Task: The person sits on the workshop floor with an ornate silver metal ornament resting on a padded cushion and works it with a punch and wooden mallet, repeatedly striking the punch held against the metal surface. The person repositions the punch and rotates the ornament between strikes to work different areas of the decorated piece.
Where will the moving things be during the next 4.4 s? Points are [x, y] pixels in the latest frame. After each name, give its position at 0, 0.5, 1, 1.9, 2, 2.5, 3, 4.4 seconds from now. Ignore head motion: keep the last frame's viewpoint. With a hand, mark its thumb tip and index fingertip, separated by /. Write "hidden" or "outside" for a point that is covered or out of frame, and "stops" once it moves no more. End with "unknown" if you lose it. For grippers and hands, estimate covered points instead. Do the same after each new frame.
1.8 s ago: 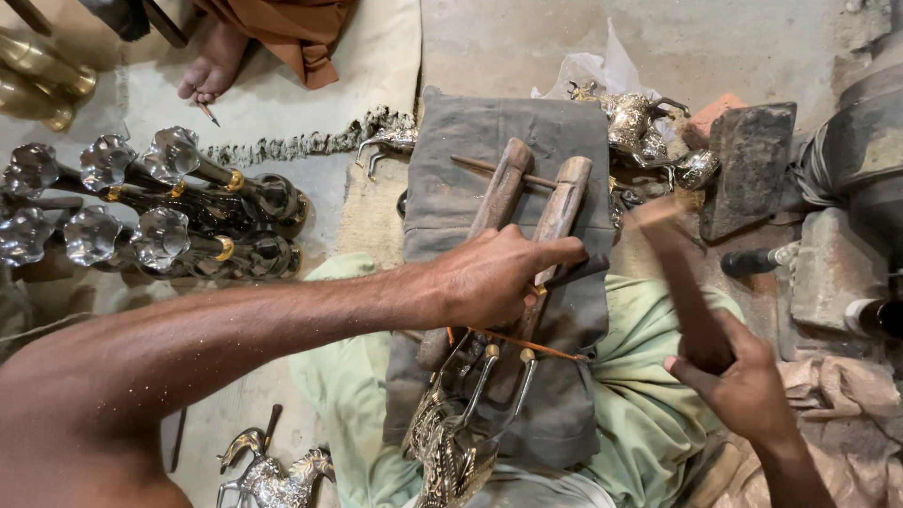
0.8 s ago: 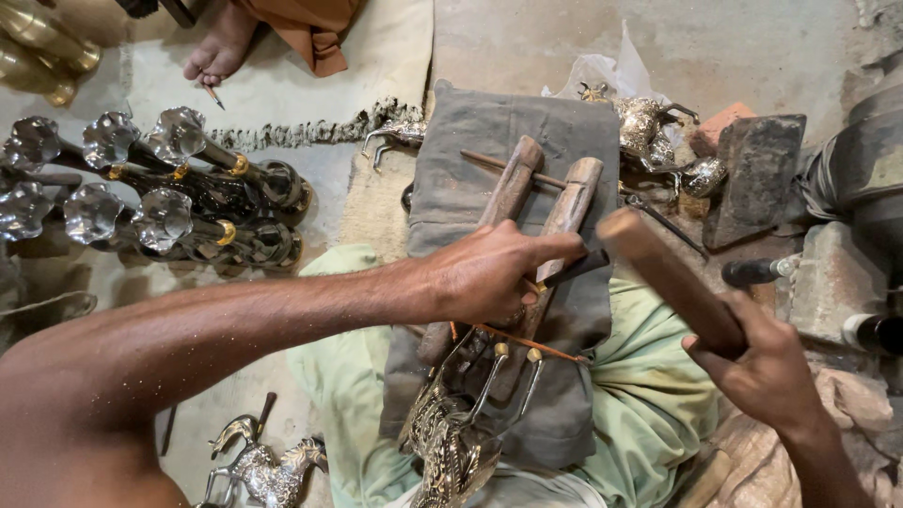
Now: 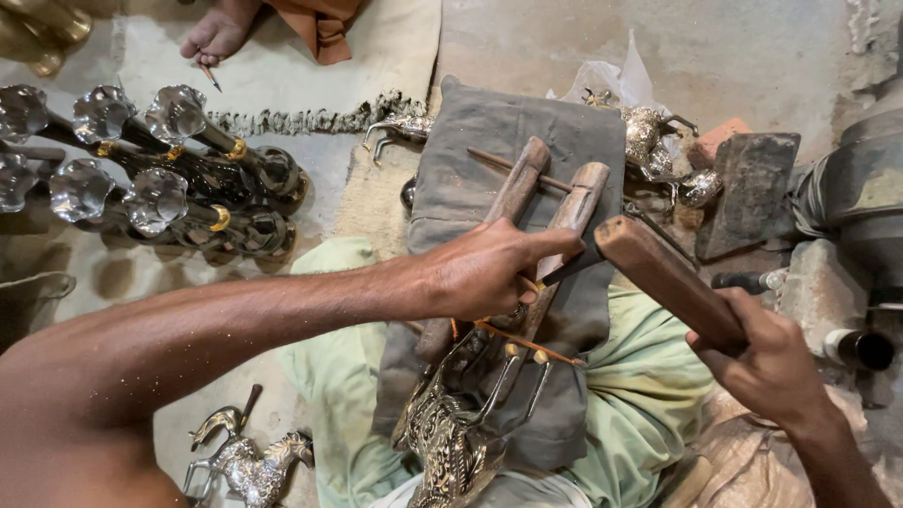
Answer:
wooden mallet stick: [672, 284] [694, 262] [746, 221] [674, 246] [712, 228] [709, 221] [665, 222] [653, 203]
dark metal punch with yellow band: [569, 268] [565, 263] [565, 258] [556, 253] [559, 249] [552, 248] [543, 243] [524, 238]
left hand: [524, 289]/[575, 249] [527, 286]/[575, 239] [530, 284]/[574, 236] [522, 276]/[572, 212] [518, 275]/[572, 211] [526, 277]/[561, 217] [511, 274]/[547, 215] [510, 275]/[521, 210]
right hand: [687, 343]/[706, 313] [694, 331]/[714, 300] [696, 312]/[715, 285] [699, 295]/[719, 263] [704, 291]/[722, 258] [701, 280]/[720, 239] [705, 277]/[709, 230] [705, 246]/[697, 195]

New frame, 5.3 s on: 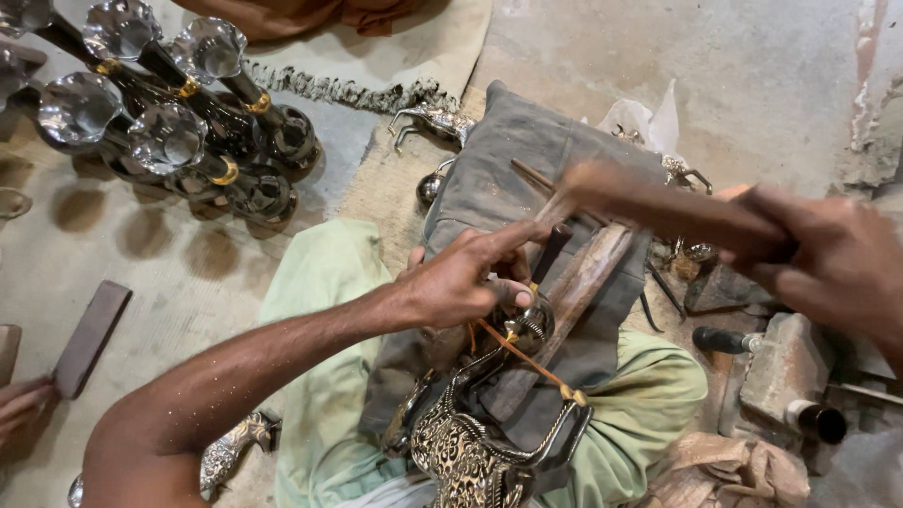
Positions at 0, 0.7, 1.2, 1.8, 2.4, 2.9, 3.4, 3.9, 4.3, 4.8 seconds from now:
wooden mallet stick: [674, 212] [669, 160] [645, 148] [627, 166] [611, 167] [594, 114] [593, 176] [589, 159] [582, 177] [565, 180]
dark metal punch with yellow band: [546, 260] [533, 259] [525, 259] [516, 257] [504, 257] [499, 258] [492, 256] [486, 255] [483, 256] [478, 260]
left hand: [530, 298]/[553, 233] [522, 296]/[532, 241] [518, 295]/[526, 241] [512, 295]/[520, 235] [508, 295]/[513, 238] [504, 297]/[504, 238] [502, 294]/[499, 242] [498, 293]/[495, 245] [496, 294]/[487, 244] [494, 295]/[481, 245]
right hand: [734, 270]/[733, 240] [742, 238]/[723, 209] [704, 233]/[702, 198] [710, 221]/[703, 194] [717, 183]/[702, 169] [709, 175]/[688, 154] [705, 169]/[695, 150] [712, 139]/[682, 128] [703, 149]/[684, 143] [680, 167]/[652, 138]

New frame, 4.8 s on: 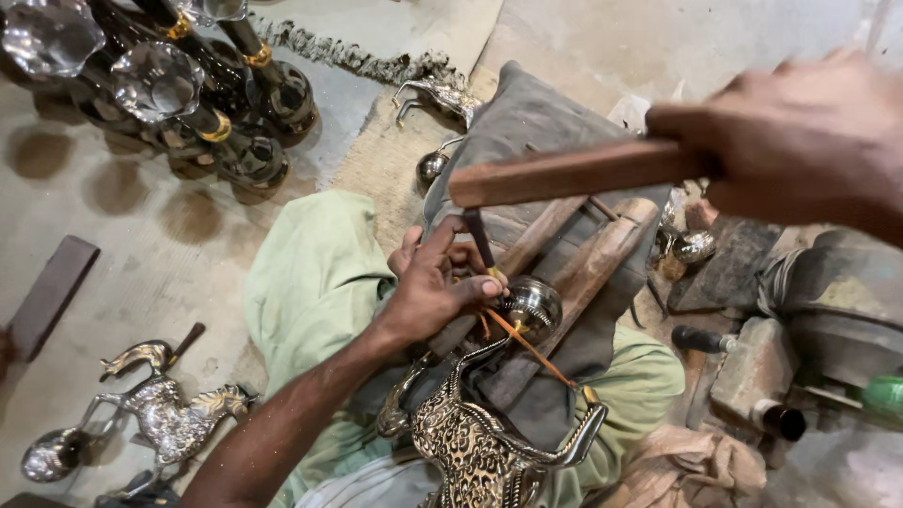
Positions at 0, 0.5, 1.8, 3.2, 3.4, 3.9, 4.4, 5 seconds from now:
wooden mallet stick: [581, 171] [625, 301] [616, 363] [627, 318] [630, 316] [710, 289] [637, 287] [678, 261]
dark metal punch with yellow band: [483, 246] [510, 230] [590, 316] [579, 296] [583, 295] [579, 286] [567, 276] [554, 264]
left hand: [496, 283]/[486, 230] [507, 277]/[517, 212] [550, 321]/[606, 301] [537, 306]/[590, 281] [548, 310]/[612, 277] [547, 306]/[603, 268] [539, 303]/[580, 257] [534, 294]/[569, 239]
right hand: [702, 168]/[676, 136] [640, 357]/[669, 311] [595, 419]/[614, 404] [635, 372]/[659, 340] [641, 364]/[665, 337] [655, 350]/[681, 318] [668, 346]/[687, 300] [684, 330]/[705, 280]

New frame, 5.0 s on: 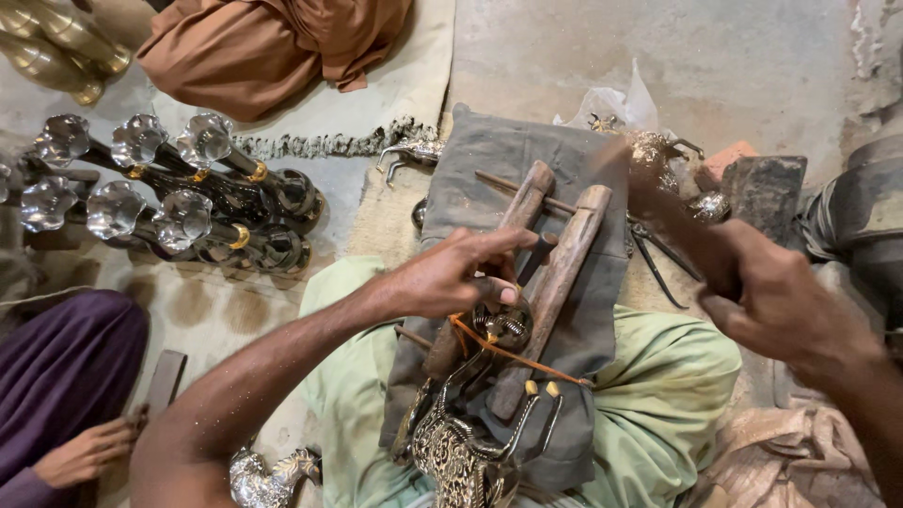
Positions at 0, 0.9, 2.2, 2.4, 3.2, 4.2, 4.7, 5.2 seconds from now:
wooden mallet stick: [677, 226] [630, 213] [609, 167] [608, 174] [590, 181] [563, 151] [525, 135] [497, 144]
dark metal punch with yellow band: [532, 265] [516, 252] [502, 258] [502, 257] [493, 256] [475, 258] [461, 256] [461, 264]
left hand: [519, 298]/[541, 237] [508, 287]/[524, 227] [498, 293]/[510, 234] [501, 292]/[510, 235] [492, 289]/[497, 234] [489, 284]/[494, 229] [478, 278]/[481, 226] [480, 283]/[477, 232]
right hand: [709, 295]/[712, 237] [709, 259]/[700, 208] [717, 198]/[686, 161] [706, 201]/[679, 162] [697, 175]/[664, 148] [670, 153]/[619, 123] [640, 142]/[588, 117] [623, 159]/[580, 124]

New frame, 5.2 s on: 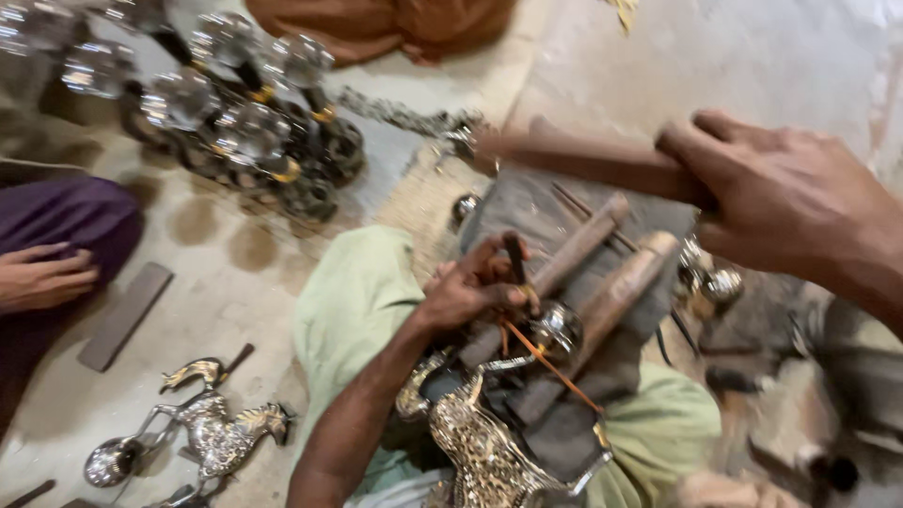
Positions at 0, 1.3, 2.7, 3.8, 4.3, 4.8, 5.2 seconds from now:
wooden mallet stick: [595, 165] [604, 244] hidden hidden [677, 392] [669, 364] [683, 352]
dark metal punch with yellow band: [519, 268] [498, 279] [327, 300] [579, 346] [615, 327] [616, 325] [608, 315]
ornate silver horse ornament with ball: [477, 442] [477, 442] [462, 447] [534, 475] stops
left hand: [535, 292]/[543, 242] [509, 296]/[505, 249] [344, 332]/[316, 272] [572, 373]/[611, 323] [586, 336]/[644, 310] [579, 334]/[643, 302] [566, 323]/[643, 288]
right hand: [719, 217]/[685, 172] [697, 276]/[678, 229] [498, 484]/[510, 451] [565, 444]/[588, 405] [626, 436]/[653, 422] [671, 435]/[696, 392] [693, 426]/[718, 370]

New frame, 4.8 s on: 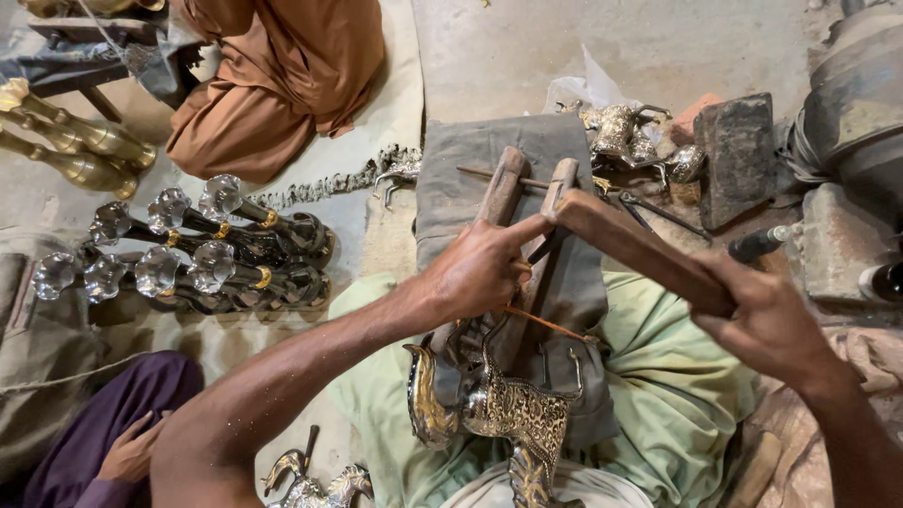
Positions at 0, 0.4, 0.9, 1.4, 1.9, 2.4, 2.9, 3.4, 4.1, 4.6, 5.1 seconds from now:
wooden mallet stick: [646, 254] [655, 236] [696, 186] [689, 194] [693, 180] [675, 202] [646, 227] [645, 231] [646, 231] [661, 218] [645, 225]
dark metal punch with yellow band: [543, 247] [536, 243] [540, 238] [543, 230] [534, 234] [531, 236] [529, 238] [529, 238] [525, 236] stops
left hand: [517, 271]/[554, 216] [508, 269]/[550, 205] [519, 264]/[555, 207] [520, 256]/[551, 199] [517, 256]/[544, 206] [505, 252]/[540, 210] [500, 259]/[536, 211] [510, 254]/[537, 216] [508, 254]/[533, 212] [518, 265]/[539, 215] [506, 258]/[526, 211]
right hand: [683, 316]/[684, 266] [701, 298]/[693, 235] [701, 265]/[713, 218] [693, 271]/[700, 224] [692, 256]/[713, 210] [701, 263]/[705, 202] [695, 280]/[693, 220] [697, 289]/[690, 227] [675, 282]/[684, 224] [668, 280]/[701, 232] [675, 283]/[685, 225]

